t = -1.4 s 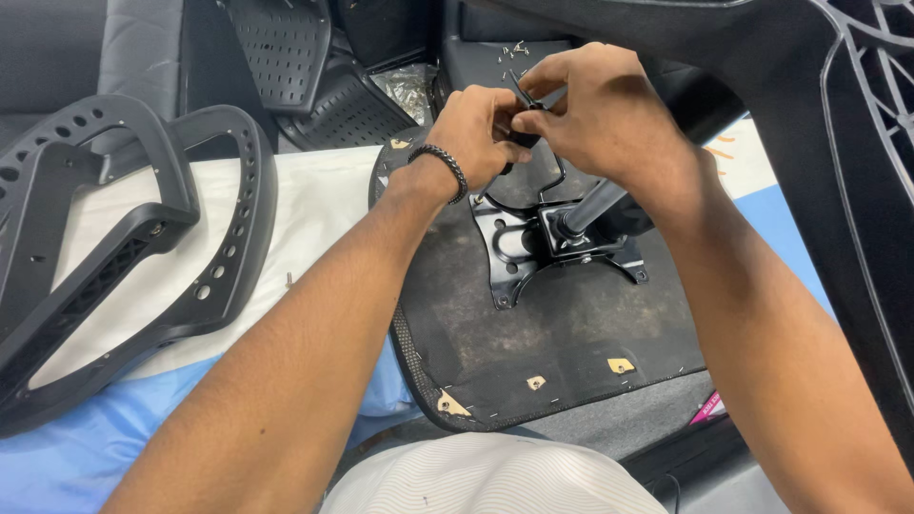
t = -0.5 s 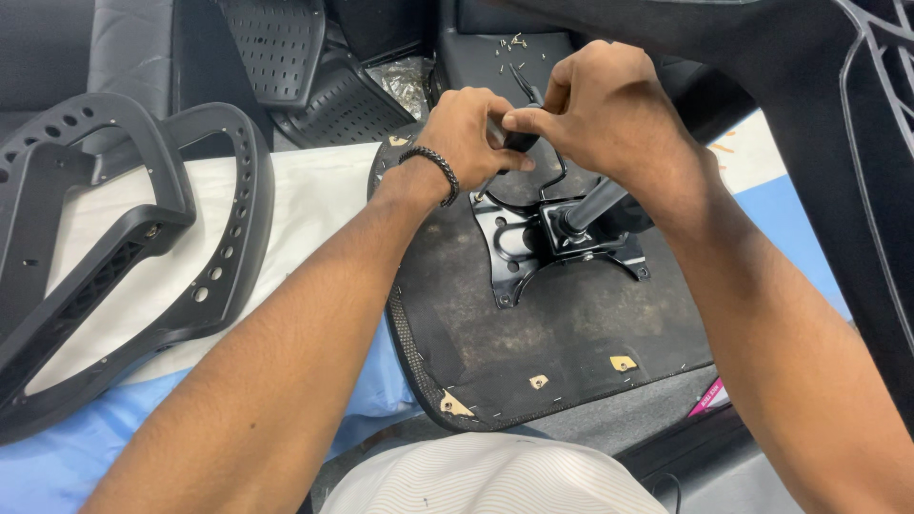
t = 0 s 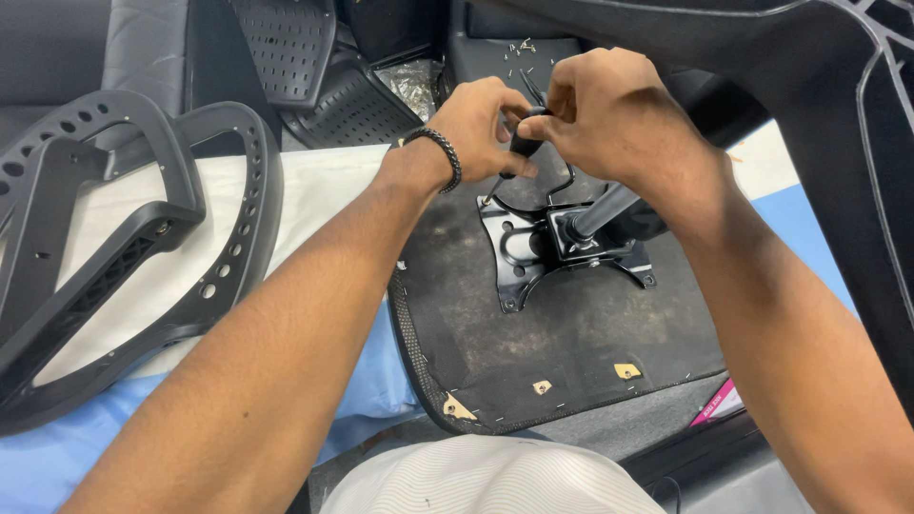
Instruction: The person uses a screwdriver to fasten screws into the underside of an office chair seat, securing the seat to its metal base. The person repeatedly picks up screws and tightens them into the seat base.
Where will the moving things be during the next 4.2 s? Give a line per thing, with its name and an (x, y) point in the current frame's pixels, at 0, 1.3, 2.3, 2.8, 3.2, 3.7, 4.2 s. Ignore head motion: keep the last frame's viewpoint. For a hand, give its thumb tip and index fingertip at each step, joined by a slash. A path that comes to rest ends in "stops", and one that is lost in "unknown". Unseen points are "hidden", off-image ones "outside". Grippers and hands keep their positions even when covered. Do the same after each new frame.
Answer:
left hand: (528, 173)/(527, 120) (517, 159)/(528, 133) (522, 169)/(520, 143) (525, 166)/(520, 137) (517, 164)/(521, 141) (519, 177)/(531, 155) (467, 208)/(486, 183)
right hand: (532, 128)/(567, 112) (539, 125)/(534, 90) (522, 131)/(583, 124) (528, 126)/(561, 123) (531, 136)/(550, 114) (510, 125)/(574, 142) (526, 170)/(547, 133)

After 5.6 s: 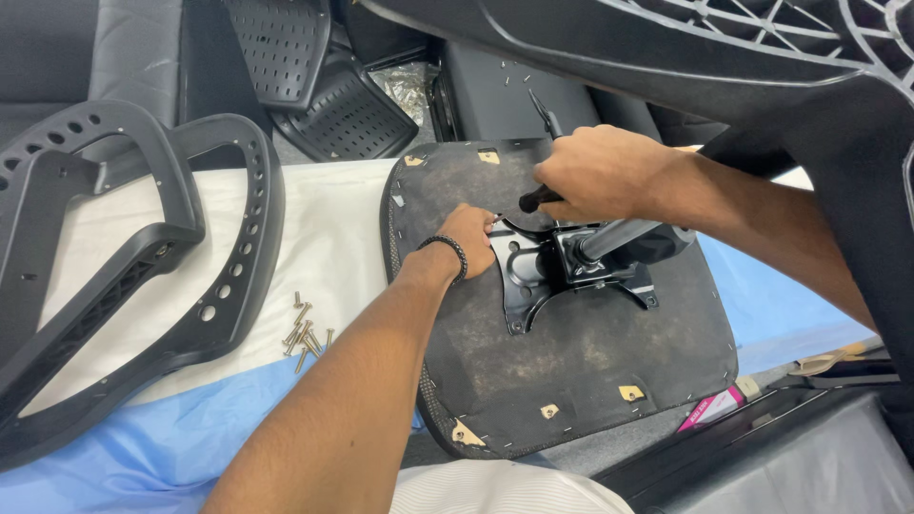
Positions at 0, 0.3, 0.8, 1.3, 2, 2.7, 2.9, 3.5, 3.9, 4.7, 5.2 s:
black-handled screwdriver: (537, 198) (534, 193) (528, 200) (524, 202) (542, 219) (459, 322) (481, 325) (501, 302) (516, 254) (497, 160) (482, 148)
silver screw: hidden hidden hidden hidden hidden hidden hidden hidden (362, 236) (420, 153) (419, 158)
left hand: (480, 247)/(491, 227) (481, 251)/(493, 226) (479, 256)/(489, 221) (482, 257)/(490, 227) (449, 256)/(454, 236) (314, 307)/(300, 307) (309, 307)/(302, 304) (304, 299)/(300, 303) (361, 240)/(355, 240) (418, 161)/(422, 148) (415, 162)/(423, 150)
right hand: (548, 212)/(572, 191) (538, 203)/(580, 190) (541, 213)/(557, 193) (527, 205)/(555, 191) (542, 223)/(568, 208) (465, 332)/(488, 304) (486, 333)/(509, 307) (506, 312)/(529, 284) (514, 264)/(547, 240) (490, 169)/(516, 140) (479, 152)/(505, 123)

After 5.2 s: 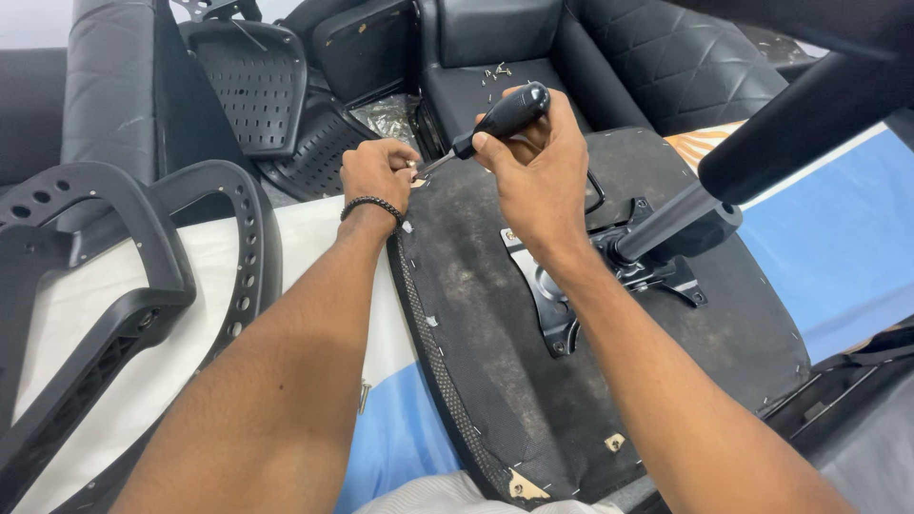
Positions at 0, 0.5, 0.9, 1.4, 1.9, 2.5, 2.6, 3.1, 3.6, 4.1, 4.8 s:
black-handled screwdriver: (483, 133) (462, 113) (465, 115) (457, 109) (460, 104) (440, 99) (431, 98) (423, 90) stops
left hand: (410, 172)/(416, 157) (411, 173)/(413, 162) (412, 173)/(416, 163) (416, 179)/(421, 164) (413, 180)/(417, 164) (408, 175)/(416, 157) (413, 172)/(415, 157) (414, 170)/(416, 159) (414, 160)/(419, 155) (422, 155)/(428, 152) (413, 151)/(429, 163)
right hand: (481, 137)/(505, 98) (462, 112)/(485, 73) (466, 110)/(486, 78) (456, 108)/(474, 52) (460, 103)/(477, 52) (432, 85)/(449, 33) (426, 91)/(453, 22) (416, 82)/(423, 12) (420, 68)/(401, 38) (417, 73)/(420, 35) (418, 111)/(405, 81)

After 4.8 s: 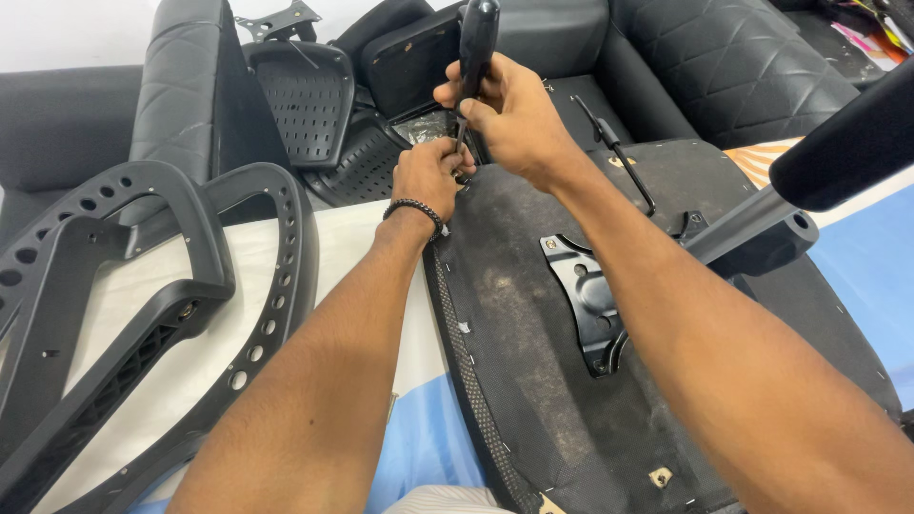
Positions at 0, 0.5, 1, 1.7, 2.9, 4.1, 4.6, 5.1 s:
black-handled screwdriver: (470, 83) (467, 84) (463, 81) (450, 73) (465, 77) stops
left hand: (455, 151)/(470, 165) (453, 154)/(467, 157) (461, 148)/(468, 159) (461, 150)/(475, 147) (460, 143)/(471, 149) (466, 134)/(475, 137) (467, 128)/(479, 139) (459, 128)/(478, 130)
right hand: (462, 105)/(450, 74) (444, 107)/(438, 87) (440, 105)/(457, 85) (438, 99)/(423, 70) (461, 87)/(448, 64) (463, 93)/(453, 79) (458, 95)/(447, 83) (456, 97)/(449, 79)

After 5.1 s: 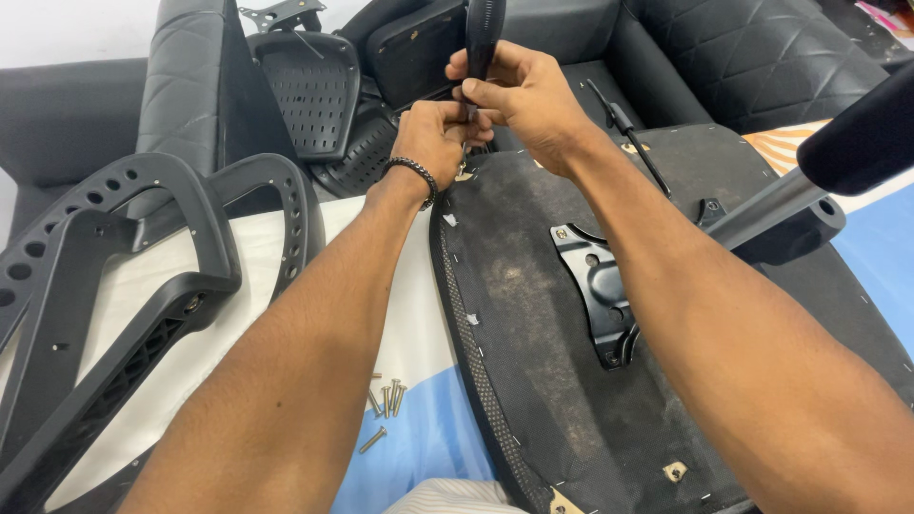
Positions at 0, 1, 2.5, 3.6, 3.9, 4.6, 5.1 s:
black-handled screwdriver: (476, 69) (478, 71) (495, 71) (483, 71) (480, 68) (486, 74) (477, 73)
left hand: (468, 121)/(486, 123) (469, 130)/(483, 132) (472, 140)/(476, 128) (478, 131)/(483, 137) (477, 128)/(487, 138) (483, 136)/(488, 131) (471, 122)/(490, 126)
right hand: (466, 87)/(458, 69) (468, 96)/(454, 72) (464, 89)/(481, 77) (461, 97)/(483, 83) (470, 88)/(462, 72) (461, 96)/(476, 84) (461, 90)/(468, 78)

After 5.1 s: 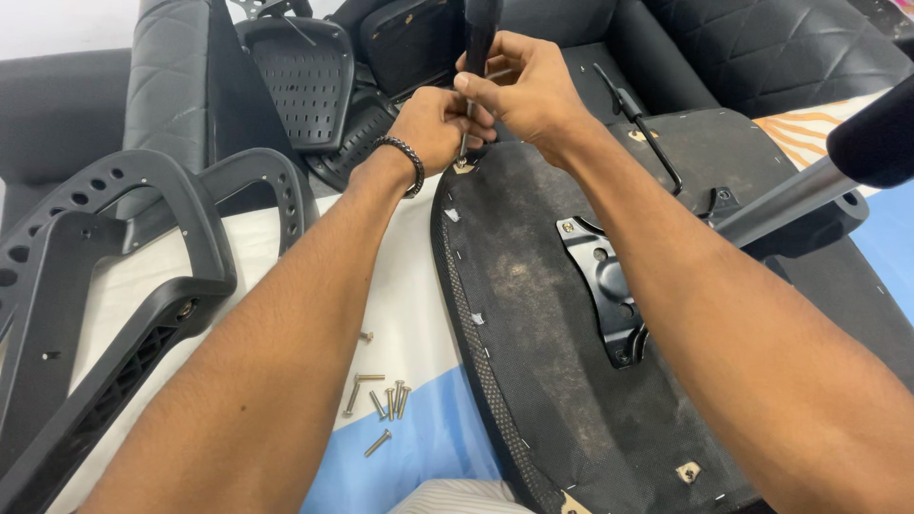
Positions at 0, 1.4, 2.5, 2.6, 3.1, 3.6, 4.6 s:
left hand: (469, 117)/(489, 120) (468, 123)/(478, 117) (464, 120)/(480, 120) (465, 115)/(483, 118) (463, 119)/(481, 122) (465, 123)/(476, 127) (462, 126)/(472, 136)
right hand: (459, 84)/(465, 71) (452, 77)/(450, 60) (446, 74)/(449, 68) (455, 75)/(443, 67) (449, 75)/(443, 66) (446, 84)/(473, 74) (444, 80)/(448, 80)

